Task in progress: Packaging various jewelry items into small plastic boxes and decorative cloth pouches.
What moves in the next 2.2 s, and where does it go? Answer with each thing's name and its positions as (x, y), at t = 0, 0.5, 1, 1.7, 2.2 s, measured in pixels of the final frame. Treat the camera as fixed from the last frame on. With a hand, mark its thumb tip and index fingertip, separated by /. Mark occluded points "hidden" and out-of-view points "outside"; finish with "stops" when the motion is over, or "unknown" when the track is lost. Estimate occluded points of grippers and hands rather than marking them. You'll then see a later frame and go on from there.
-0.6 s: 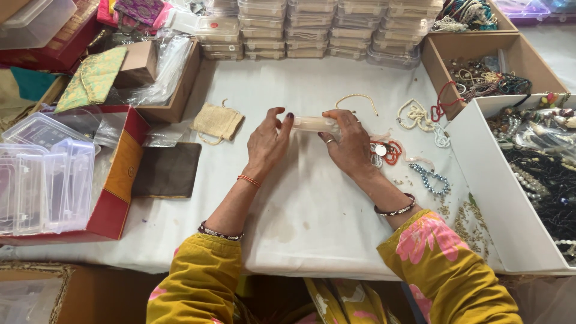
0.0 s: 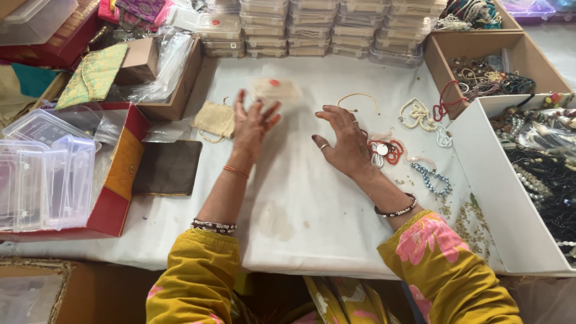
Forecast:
small clear plastic box with red sticker: (275, 91) (251, 98) stops
beige drawstring cloth pouch: (216, 120) (217, 113) (277, 136) (309, 131) (309, 143)
left hand: (261, 102)/(248, 89) (234, 125)/(224, 118) (273, 126)/(276, 129) (304, 129)/(306, 126) (302, 133)/(307, 131)
right hand: (315, 140)/(318, 116) (317, 139)/(319, 128) (309, 138)/(313, 121) (321, 126)/(319, 120) (314, 137)/(314, 132)

